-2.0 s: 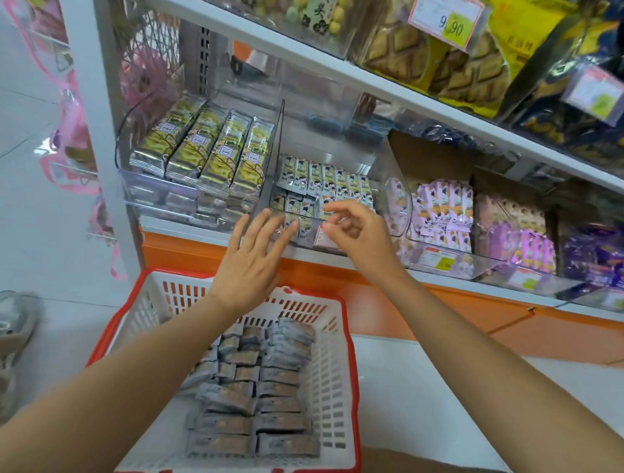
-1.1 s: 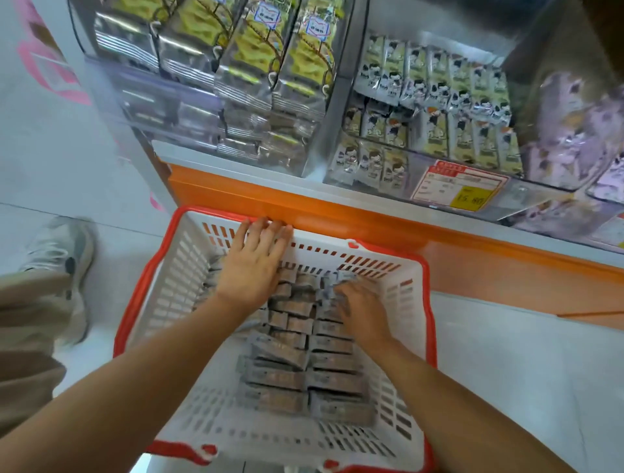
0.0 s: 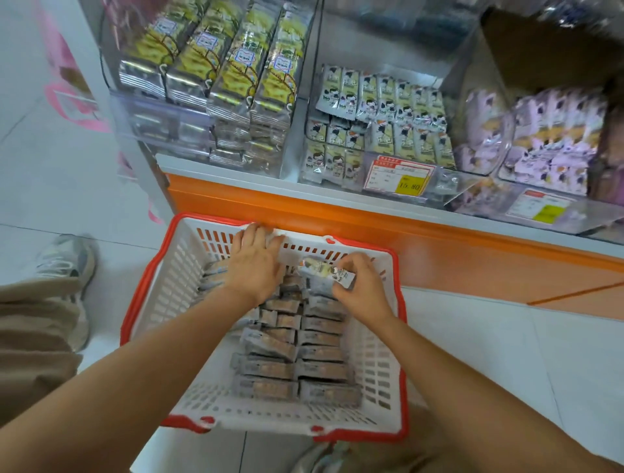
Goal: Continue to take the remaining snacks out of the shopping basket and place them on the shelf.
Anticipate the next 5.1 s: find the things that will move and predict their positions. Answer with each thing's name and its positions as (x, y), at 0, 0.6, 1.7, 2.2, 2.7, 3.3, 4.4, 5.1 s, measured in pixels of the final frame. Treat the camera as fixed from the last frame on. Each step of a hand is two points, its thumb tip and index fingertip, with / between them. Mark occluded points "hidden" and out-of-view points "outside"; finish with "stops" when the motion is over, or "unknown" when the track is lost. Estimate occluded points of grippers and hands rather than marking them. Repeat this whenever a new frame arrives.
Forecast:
small green and white snack packet: (327, 271) (349, 249) (357, 130) (366, 136) stops
small green and white snack packet: hidden (331, 282) (331, 282) (331, 282) (331, 282) (331, 282) (323, 260) (384, 162)
left hand: (284, 258)/(282, 230) (344, 216)/(330, 218) (298, 197)/(323, 130) (298, 201)/(324, 133) (309, 232)/(323, 190) (280, 260)/(291, 221) (267, 266)/(276, 235) (288, 206)/(308, 154)
right hand: (333, 285)/(337, 268) (354, 267)/(356, 242) (353, 145)/(360, 146) (384, 137)/(373, 125) (372, 225)/(361, 209) (335, 283)/(332, 271) (319, 267)/(327, 249) (397, 192)/(422, 180)

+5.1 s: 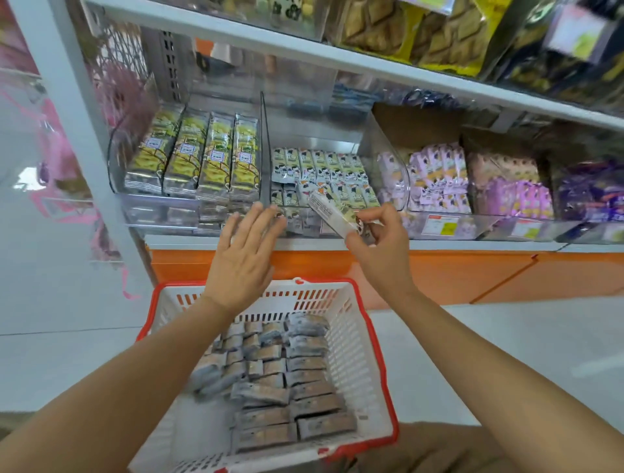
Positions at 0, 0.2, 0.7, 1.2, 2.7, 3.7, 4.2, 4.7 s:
small green and white snack packet: (331, 214) (315, 181) (289, 194) (288, 195) (298, 194) stops
small green and white snack packet: (260, 393) (260, 393) (260, 393) (260, 393) (259, 391) (309, 279) (326, 210) (285, 189)
left hand: (266, 257)/(276, 216) (254, 250)/(271, 201) (255, 252)/(268, 203) (255, 257)/(267, 207) (245, 325)/(251, 282) (302, 285)/(311, 291) (265, 245)/(266, 207) (248, 247)/(252, 197)
right hand: (345, 232)/(359, 222) (325, 189)/(331, 178) (287, 197)/(292, 190) (292, 194)/(291, 191) (275, 391)/(276, 378) (315, 307)/(326, 279) (332, 231)/(339, 213) (279, 185)/(282, 183)

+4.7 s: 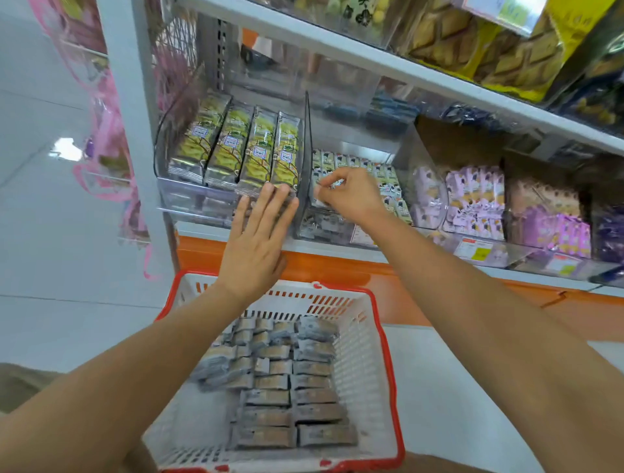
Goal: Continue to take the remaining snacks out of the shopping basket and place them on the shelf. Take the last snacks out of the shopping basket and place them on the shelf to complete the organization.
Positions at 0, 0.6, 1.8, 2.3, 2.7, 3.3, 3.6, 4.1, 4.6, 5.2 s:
small green and white snack packet: (317, 328) (317, 328) (317, 328) (310, 325) (305, 328) (315, 320) (325, 302) (352, 291) (405, 198) (394, 176)
left hand: (277, 246)/(289, 196) (276, 244)/(290, 196) (281, 312)/(292, 277) (269, 323)/(274, 284) (263, 318)/(274, 284) (278, 314)/(282, 278) (294, 287)/(287, 291) (354, 268)/(347, 267) (329, 237)/(338, 199) (319, 234)/(331, 204)
right hand: (316, 187)/(319, 186) (309, 198)/(315, 196) (328, 306)/(322, 299) (316, 331)/(315, 315) (312, 336)/(312, 313) (314, 321)/(319, 314) (338, 302)/(342, 286) (371, 311)/(371, 296) (417, 209)/(419, 201) (400, 178)/(407, 179)

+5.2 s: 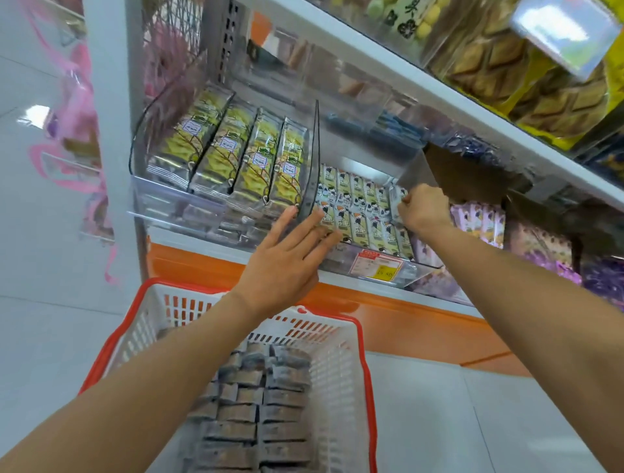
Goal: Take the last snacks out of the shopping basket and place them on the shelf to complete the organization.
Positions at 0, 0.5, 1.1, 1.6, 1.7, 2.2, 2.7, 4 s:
small green and white snack packet: hidden hidden hidden (308, 389) (308, 389) (284, 373) (280, 373) (391, 198)
left hand: (315, 261)/(332, 228) (315, 258)/(334, 226) (313, 261)/(334, 228) (285, 317)/(297, 285) (269, 327)/(280, 298) (242, 332)/(254, 292) (243, 332)/(258, 292) (294, 269)/(323, 226)
right hand: (404, 206)/(410, 207) (390, 213)/(402, 217) (394, 211)/(403, 206) (352, 277)/(349, 265) (327, 315)/(322, 303) (284, 377)/(281, 356) (284, 378)/(281, 350) (395, 202)/(408, 201)

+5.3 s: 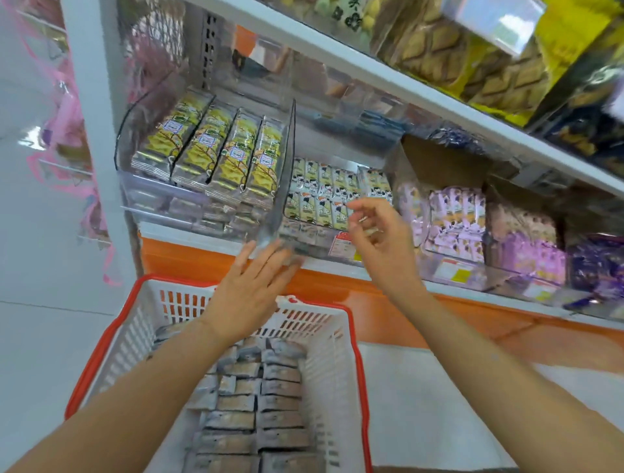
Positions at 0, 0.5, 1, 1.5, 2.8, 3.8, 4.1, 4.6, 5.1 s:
small green and white snack packet: hidden (240, 383) (240, 383) (242, 386) (309, 293) (355, 173) (355, 180) (356, 175) (357, 181)
left hand: (265, 295)/(288, 255) (238, 326)/(248, 282) (223, 342)/(241, 290) (229, 332)/(245, 287) (306, 295)/(307, 279) (274, 257)/(300, 214) (279, 250)/(301, 213) (273, 259)/(302, 216) (243, 324)/(261, 281)
right hand: (353, 220)/(349, 205) (286, 351)/(283, 339) (258, 386)/(259, 368) (260, 384)/(259, 382) (324, 320)/(331, 300) (357, 179)/(363, 172) (351, 183)/(359, 179) (352, 186)/(358, 175) (298, 317)/(294, 309)

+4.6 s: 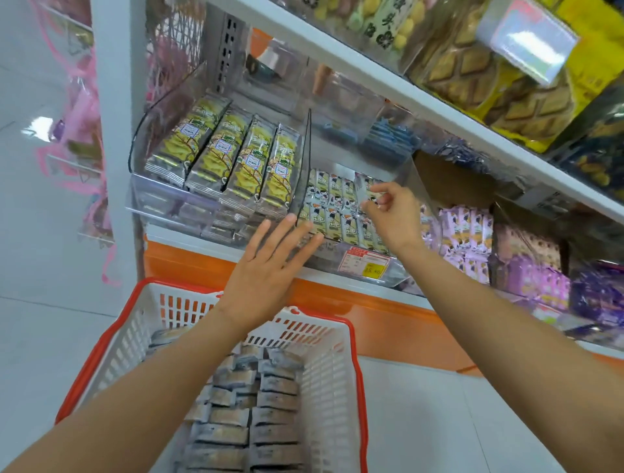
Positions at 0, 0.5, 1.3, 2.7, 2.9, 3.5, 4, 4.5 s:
small green and white snack packet: (237, 379) (237, 379) (235, 377) (322, 318) (358, 288) (352, 188) stops
left hand: (281, 271)/(313, 229) (245, 334)/(265, 291) (214, 333)/(231, 299) (317, 326)/(323, 326) (304, 286)/(314, 261) (273, 266)/(308, 228) (284, 251)/(310, 227) (278, 258)/(309, 229)
right hand: (363, 201)/(369, 190) (302, 331)/(298, 323) (248, 384)/(249, 367) (322, 344)/(337, 320) (357, 308)/(371, 294) (358, 192)/(361, 187) (349, 188)/(351, 185) (354, 192)/(361, 184)

